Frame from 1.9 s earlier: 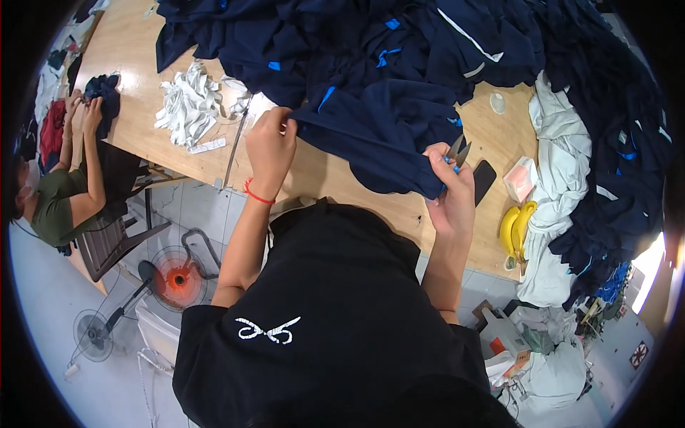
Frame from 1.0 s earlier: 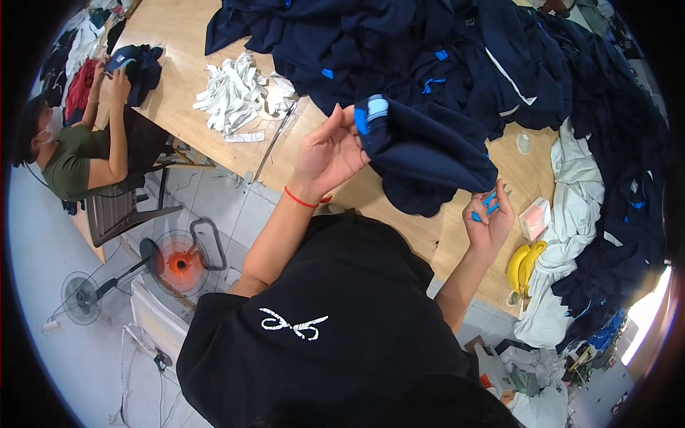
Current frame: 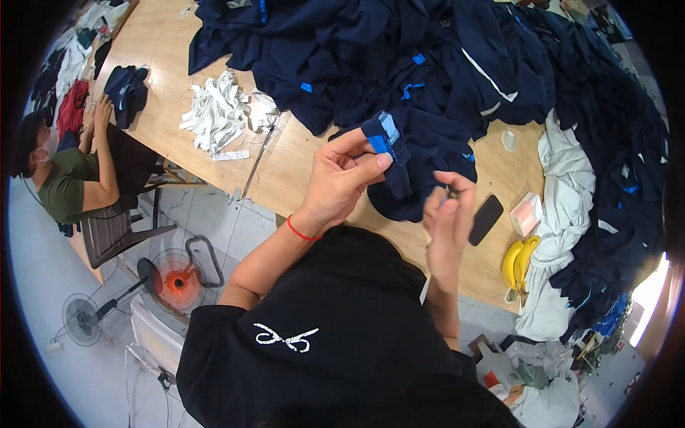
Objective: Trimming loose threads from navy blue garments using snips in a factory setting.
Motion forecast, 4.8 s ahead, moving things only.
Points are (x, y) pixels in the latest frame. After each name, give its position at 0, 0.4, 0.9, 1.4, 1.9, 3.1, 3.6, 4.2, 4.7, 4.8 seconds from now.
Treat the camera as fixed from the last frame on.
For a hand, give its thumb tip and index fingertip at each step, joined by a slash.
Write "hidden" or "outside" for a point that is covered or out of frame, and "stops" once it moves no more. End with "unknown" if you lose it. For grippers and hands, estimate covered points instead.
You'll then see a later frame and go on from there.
navy shorts with blue stripes: (417, 163) (425, 158) (422, 158) (402, 160) (382, 156) (408, 167) (450, 180) (423, 174) (406, 167) (402, 163)
blue-handled thread snips: (449, 193) (421, 195) (415, 193) (483, 183) (430, 156) (451, 210) (551, 227) (549, 214) (437, 178) (434, 163)
left hand: (383, 159)/(384, 124) (391, 168)/(393, 130) (390, 175)/(395, 137) (325, 140)/(326, 117) (286, 124)/(298, 113) (341, 139)/(338, 133) (382, 157)/(387, 136) (358, 134)/(352, 107) (360, 174)/(351, 157) (360, 177)/(353, 162)
right hand: (449, 193)/(438, 181) (406, 190)/(420, 187) (407, 192)/(415, 194) (473, 174)/(466, 170) (413, 158)/(414, 161) (438, 196)/(445, 196) (544, 206)/(546, 202) (549, 202)/(551, 201) (424, 170)/(416, 171) (420, 158)/(413, 160)

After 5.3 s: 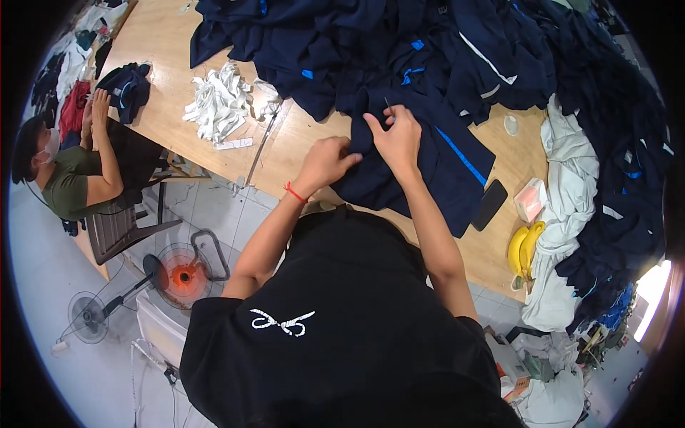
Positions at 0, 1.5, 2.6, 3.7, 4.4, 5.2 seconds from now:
navy shorts with blue stripes: (417, 160) (397, 173) (407, 174) (367, 163) (391, 163) (414, 175)
blue-handled thread snips: (390, 111) (532, 193) (485, 201) (418, 163) (472, 175) (506, 196)
left hand: (353, 155)/(344, 155) (314, 147)/(345, 129) (388, 163)/(401, 138) (292, 148)/(291, 128) (360, 163)/(366, 149) (399, 160)/(421, 151)
right hand: (378, 115)/(388, 115) (524, 189)/(519, 177) (452, 185)/(460, 180) (401, 156)/(406, 156) (456, 168)/(454, 159) (495, 174)/(494, 161)

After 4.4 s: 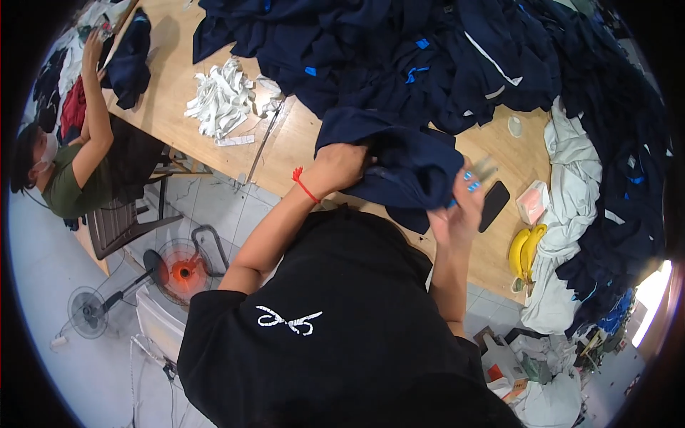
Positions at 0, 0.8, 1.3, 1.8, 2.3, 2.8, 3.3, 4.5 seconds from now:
navy shorts with blue stripes: (396, 163) (419, 176) (402, 152) (415, 162) (415, 191) (392, 156) (387, 186) (395, 174)
blue-handled thread snips: (477, 178) (511, 200) (444, 213) (484, 201) (490, 166) (506, 239) (473, 216) (467, 179)
left hand: (364, 162)/(370, 147) (405, 161)/(427, 153) (371, 170)/(404, 125) (413, 170)/(396, 124) (401, 226)/(401, 211) (364, 154)/(382, 110) (341, 208)/(366, 181) (349, 212)/(398, 175)
right hand: (462, 171)/(460, 162) (500, 177)/(500, 164) (419, 189)/(438, 171) (466, 177)/(466, 170) (463, 148)/(468, 149) (485, 213)/(483, 205) (440, 191)/(446, 175) (445, 166)/(441, 144)

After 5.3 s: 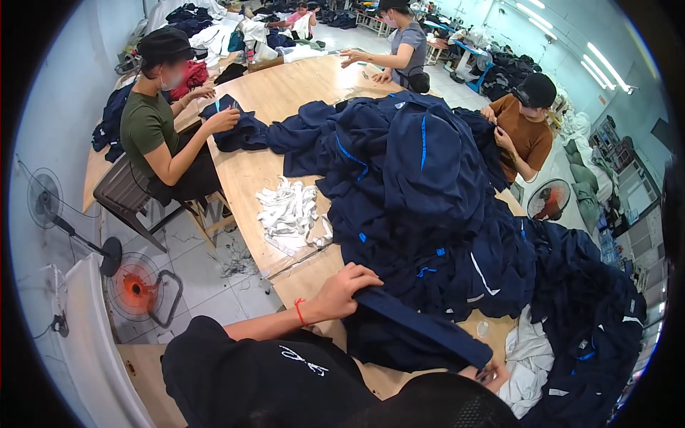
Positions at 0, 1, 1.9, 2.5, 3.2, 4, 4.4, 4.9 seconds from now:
navy shorts with blue stripes: (415, 332) (403, 307) (400, 301) (416, 309) (416, 334) (406, 338) (396, 329) (404, 338)
blue-handled thread snips: hidden (448, 362) (460, 373) (412, 356) (474, 377) (484, 375) (451, 365) (435, 351)
left hand: (356, 293)/(382, 282) (352, 271)/(360, 273) (343, 271)/(351, 253) (398, 331)/(414, 313) (377, 290)/(375, 286) (388, 273)/(384, 278) (334, 309)/(353, 302) (423, 324)/(427, 317)

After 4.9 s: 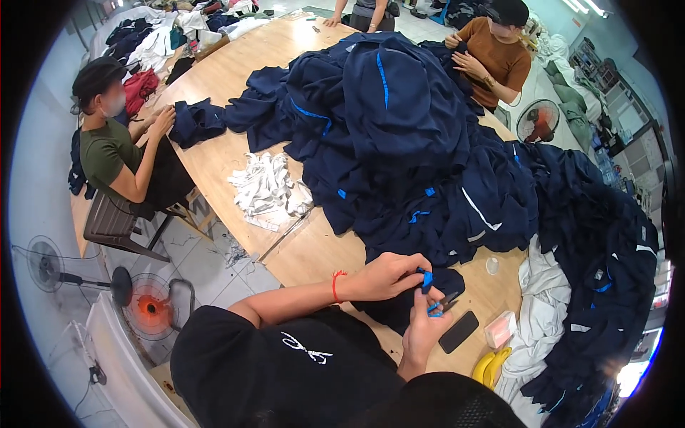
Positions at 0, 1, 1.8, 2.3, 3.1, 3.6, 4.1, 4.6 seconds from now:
navy shorts with blue stripes: (405, 297) (421, 300) (419, 301) (421, 298) (414, 288) (415, 296) (411, 298) (409, 298)
blue-handled thread snips: (441, 306) (488, 331) (492, 339) (464, 315) (455, 307) (460, 310) (467, 315) (450, 305)
left hand: (422, 280)/(425, 272) (387, 285)/(387, 271) (392, 265)/(394, 259) (402, 285)/(405, 271) (394, 266)/(389, 254) (403, 273)/(404, 245) (372, 272)/(385, 259) (388, 273)/(396, 257)
right hand: (415, 291)/(423, 285) (477, 317)/(479, 313) (481, 323)/(484, 318) (442, 304)/(449, 292) (441, 302)/(439, 294) (455, 297)/(447, 290) (462, 303)/(456, 296) (434, 301)/(436, 289)

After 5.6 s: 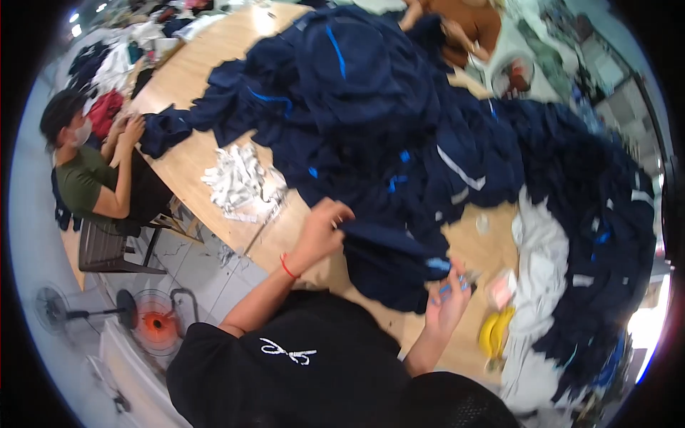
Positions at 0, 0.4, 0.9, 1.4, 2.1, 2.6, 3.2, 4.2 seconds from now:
blue-handled thread snips: (460, 284) (450, 282) (450, 278) (447, 276) (442, 279) (413, 286) (423, 272) (408, 275)
left hand: (339, 227)/(348, 217) (315, 213)/(332, 213) (328, 213)/(346, 211) (364, 252)/(373, 220) (312, 205)/(321, 206) (386, 237)/(392, 236) (387, 243)/(381, 238) (392, 263)/(389, 249)
right hand: (455, 268)/(454, 258) (442, 272)/(443, 261) (435, 268)/(435, 256) (429, 268)/(433, 257) (432, 268)/(433, 253) (395, 273)/(404, 251) (417, 273)/(416, 260) (400, 273)/(408, 276)

